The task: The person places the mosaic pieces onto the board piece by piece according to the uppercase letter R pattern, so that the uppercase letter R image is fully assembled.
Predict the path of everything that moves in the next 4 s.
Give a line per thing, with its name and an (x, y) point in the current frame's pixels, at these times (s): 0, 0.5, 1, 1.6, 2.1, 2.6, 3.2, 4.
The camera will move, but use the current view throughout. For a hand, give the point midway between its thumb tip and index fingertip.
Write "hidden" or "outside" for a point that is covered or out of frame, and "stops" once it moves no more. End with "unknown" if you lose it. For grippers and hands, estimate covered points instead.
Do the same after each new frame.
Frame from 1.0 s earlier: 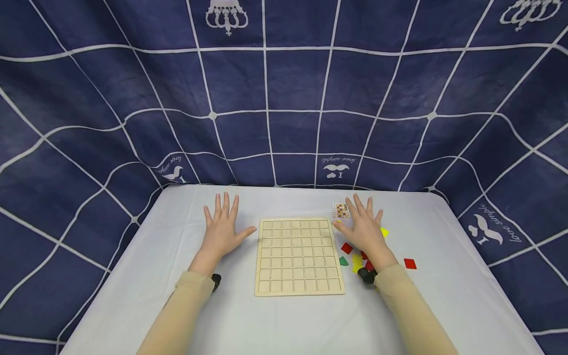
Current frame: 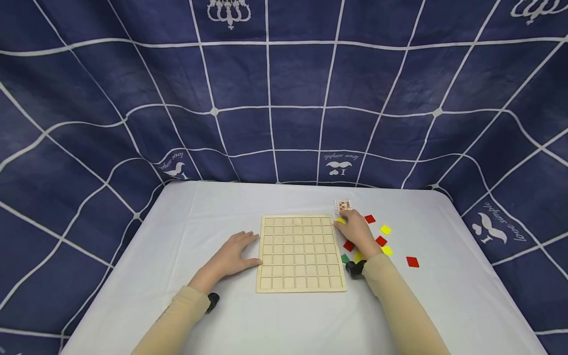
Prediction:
yellow square mosaic tile: (340, 221) (339, 221) (339, 224) (293, 223) (288, 230) stops
right hand: (336, 219) (338, 224) (340, 227) (292, 223) (285, 229) (300, 222) (344, 239) (346, 249)

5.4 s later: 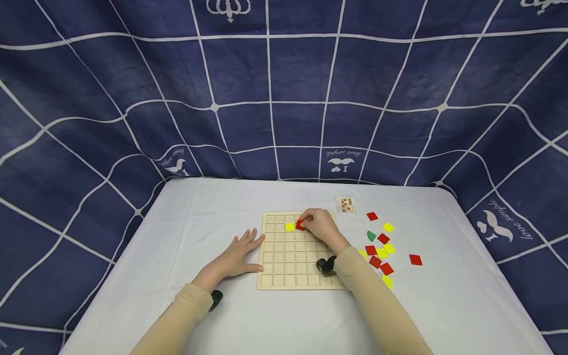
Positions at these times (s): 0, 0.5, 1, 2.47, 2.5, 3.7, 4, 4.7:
yellow square mosaic tile: (388, 227) (388, 227) (388, 227) (388, 226) (388, 226) (309, 224) stops
right hand: (297, 224) (295, 226) (302, 222) (387, 231) (387, 231) (307, 224) stops

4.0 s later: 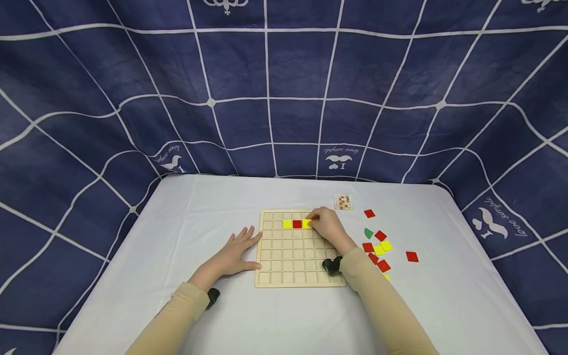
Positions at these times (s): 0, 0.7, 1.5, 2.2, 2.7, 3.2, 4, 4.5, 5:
green quarter-circle mosaic tile: (368, 233) (368, 233) (368, 233) (367, 231) (349, 219) (324, 216) (314, 224) stops
right hand: (304, 223) (308, 222) (364, 220) (364, 237) (346, 222) (322, 219) (314, 225) (339, 230) (350, 247)

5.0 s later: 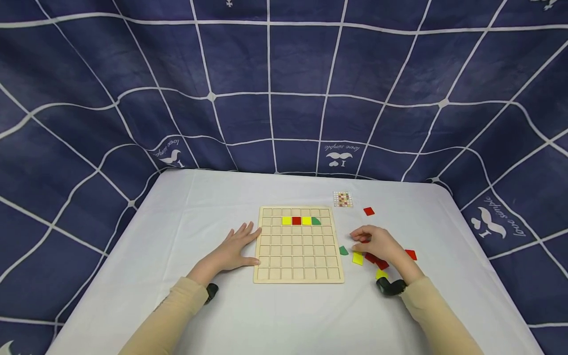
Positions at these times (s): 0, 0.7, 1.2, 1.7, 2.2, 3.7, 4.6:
yellow square mosaic tile: (357, 249) (357, 249) (358, 249) (359, 248) (334, 235) (308, 239) (308, 239)
right hand: (350, 245) (352, 252) (353, 252) (354, 251) (331, 237) (312, 235) (341, 251)

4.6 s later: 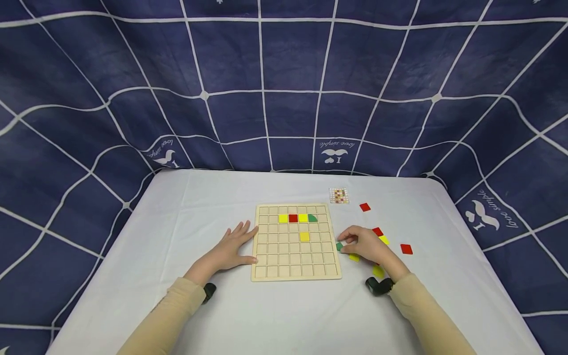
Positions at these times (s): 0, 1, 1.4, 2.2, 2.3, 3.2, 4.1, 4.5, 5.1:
green quarter-circle mosaic tile: (339, 247) (347, 247) (345, 233) (329, 227) (327, 227) (315, 236) stops
right hand: (338, 248) (341, 252) (337, 239) (323, 229) (322, 228) (313, 237) (311, 237) (336, 228) (360, 245)

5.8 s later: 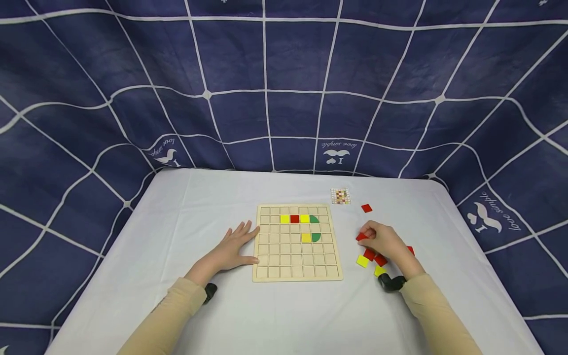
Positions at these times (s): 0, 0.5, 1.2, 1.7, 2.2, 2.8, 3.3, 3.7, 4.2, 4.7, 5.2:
red square mosaic tile: (361, 237) (335, 223) (317, 227) (315, 228) (315, 227) (315, 227) (315, 227) (315, 227) (315, 227) hidden hidden
red square mosaic tile: hidden hidden hidden hidden hidden (372, 236) (373, 235) (371, 231) (337, 221) (304, 231) (298, 237)
right hand: (359, 241) (335, 225) (315, 228) (315, 230) (343, 220) (371, 236) (372, 240) (370, 237) (338, 223) (302, 232) (295, 237)

